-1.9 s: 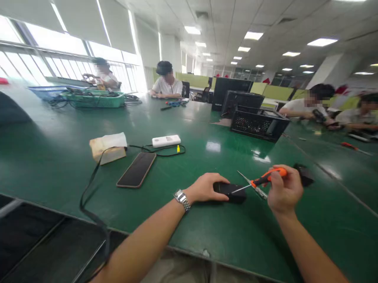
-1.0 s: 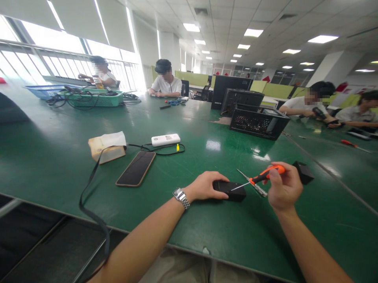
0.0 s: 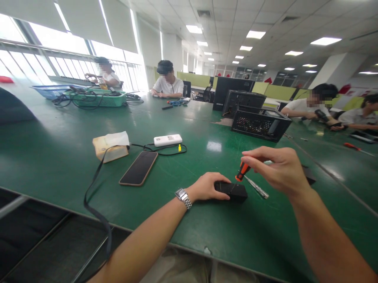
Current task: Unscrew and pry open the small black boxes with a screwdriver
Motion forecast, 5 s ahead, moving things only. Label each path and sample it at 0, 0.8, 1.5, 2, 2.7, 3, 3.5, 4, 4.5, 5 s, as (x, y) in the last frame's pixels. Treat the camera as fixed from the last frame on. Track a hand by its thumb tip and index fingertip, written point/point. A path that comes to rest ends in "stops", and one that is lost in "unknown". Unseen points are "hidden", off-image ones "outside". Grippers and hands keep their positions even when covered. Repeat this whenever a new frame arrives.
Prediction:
orange and black screwdriver: (242, 172) (243, 173) (249, 173) (247, 171) (246, 168) (247, 170) (248, 170) (245, 171) (250, 171) (243, 172)
left hand: (230, 200)/(231, 184) (232, 199)/(233, 185) (246, 176)/(249, 167) (260, 180)/(250, 173) (251, 182)/(246, 180) (256, 185)/(248, 183) (247, 182)/(241, 179) (249, 185)/(240, 179) (250, 184)/(247, 183) (249, 186)/(241, 180)
right hand: (244, 161)/(243, 160) (240, 155)/(246, 164) (246, 167)/(250, 169) (241, 159)/(266, 171) (243, 163)/(256, 169) (245, 165)/(258, 174) (247, 167)/(258, 170) (243, 157)/(259, 169) (248, 170)/(257, 174) (244, 161)/(259, 175)

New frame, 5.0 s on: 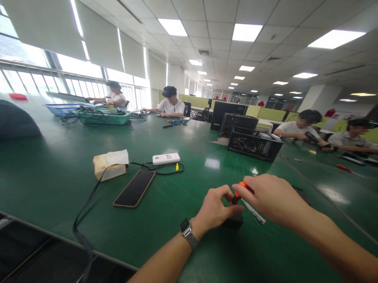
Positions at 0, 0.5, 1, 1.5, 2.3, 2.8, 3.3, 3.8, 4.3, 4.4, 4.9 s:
orange and black screwdriver: (238, 195) (245, 199) (238, 191) (239, 193) (249, 200) stops
clear-handled tester screwdriver: (252, 210) (252, 210) (252, 210) (252, 210) (252, 210) (245, 206) (257, 204) (257, 209) stops
small black box: (231, 220) (233, 222) (230, 218) (229, 220) (228, 216) (218, 206) (221, 204) (221, 208) (224, 210) stops
left hand: (245, 210)/(237, 204) (245, 208)/(245, 207) (242, 204)/(245, 204) (250, 210)/(238, 205) (226, 221)/(224, 207) (217, 204)/(215, 197) (218, 203)/(218, 194) (219, 208)/(219, 198) (222, 214)/(220, 202) stops
right hand: (238, 184)/(253, 199) (242, 190)/(261, 201) (236, 190)/(242, 194) (237, 190)/(246, 195) (255, 204)/(256, 207) (252, 211)/(253, 212) (261, 206)/(260, 205) (264, 209)/(262, 208) (267, 207)/(263, 208) (265, 206)/(264, 209) (261, 204)/(263, 209)

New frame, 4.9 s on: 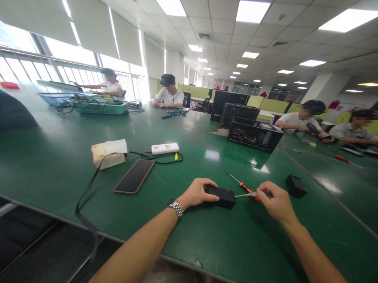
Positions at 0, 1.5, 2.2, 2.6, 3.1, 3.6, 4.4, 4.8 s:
clear-handled tester screwdriver: (252, 194) (248, 208) (248, 207) (248, 205) (248, 203) (237, 198) (245, 200) (260, 205)
right hand: (257, 190)/(258, 195) (251, 203)/(248, 206) (255, 202)/(253, 207) (256, 201)/(255, 207) (253, 203)/(253, 205) (244, 194)/(240, 195) (245, 205)/(251, 183) (240, 211)/(243, 192)

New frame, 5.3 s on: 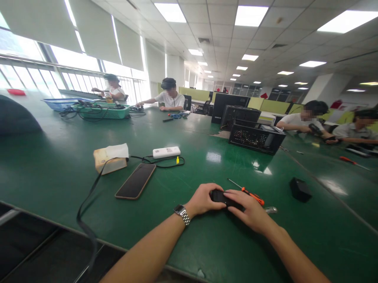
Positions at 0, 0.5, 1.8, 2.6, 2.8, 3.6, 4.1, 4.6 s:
orange and black screwdriver: (247, 193) (247, 193) (247, 193) (246, 195) (252, 189) (253, 190) (240, 174) (242, 177)
small black box: (227, 200) (344, 210) (345, 223) stops
small black box: (300, 189) (300, 189) (290, 180) (222, 203) (218, 197) (219, 198) (222, 202) (222, 201)
left hand: (225, 206)/(224, 194) (219, 192)/(218, 188) (219, 194)/(219, 194) (222, 206)/(220, 193) (219, 200)/(216, 189) (220, 203)/(218, 191) (222, 207)/(219, 195) (223, 206)/(219, 195)
right hand: (229, 209)/(223, 195) (344, 204)/(356, 200) (298, 185)/(301, 184) (253, 197)/(254, 197) (263, 188)/(260, 188) (268, 188)/(264, 186) (241, 161)/(235, 154) (240, 162)/(242, 167)

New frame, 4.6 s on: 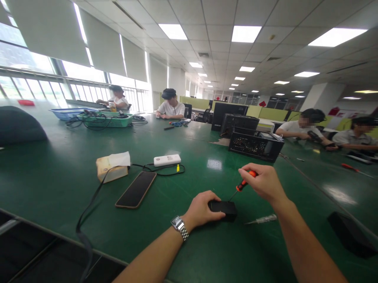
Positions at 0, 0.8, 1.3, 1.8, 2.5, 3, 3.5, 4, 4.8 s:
orange and black screwdriver: (242, 186) (231, 190) (230, 191) (230, 193) (238, 190) (243, 187) (237, 183) (241, 184) (236, 184)
right hand: (240, 170)/(242, 175) (234, 179)/(232, 172) (233, 180)/(231, 175) (231, 180)/(232, 181) (242, 181)/(247, 184) (247, 176)/(253, 181) (240, 173)/(241, 175) (240, 171)/(253, 181) (236, 166)/(242, 178)

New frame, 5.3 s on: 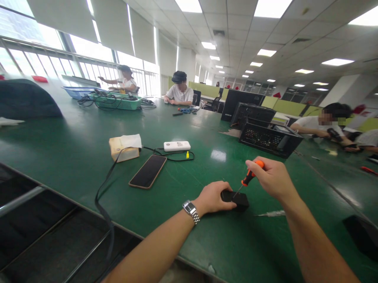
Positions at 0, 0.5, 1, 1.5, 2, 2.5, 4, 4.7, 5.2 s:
orange and black screwdriver: (246, 180) (247, 182) (247, 182) (245, 185) (263, 183) (250, 191) stops
clear-handled tester screwdriver: (272, 214) (272, 214) (272, 214) (272, 214) (272, 214) (272, 214) (271, 196) (274, 200) (274, 204)
small black box: (234, 200) (235, 199) (235, 199) (235, 199) (234, 200) (234, 200) (230, 188) (230, 195) (232, 198)
left hand: (236, 207)/(232, 195) (235, 207)/(231, 195) (235, 207)/(231, 194) (235, 207)/(231, 194) (235, 206)/(231, 194) (234, 207)/(233, 193) (227, 194)/(228, 182) (227, 201)/(229, 189) (232, 204)/(230, 191)
right hand: (247, 162)/(254, 176) (247, 164)/(253, 177) (246, 165)/(254, 179) (243, 172)/(245, 179) (267, 190)/(264, 185) (256, 201)/(250, 189) (273, 196)/(272, 198) (273, 201)/(272, 199) (272, 200)/(271, 204)

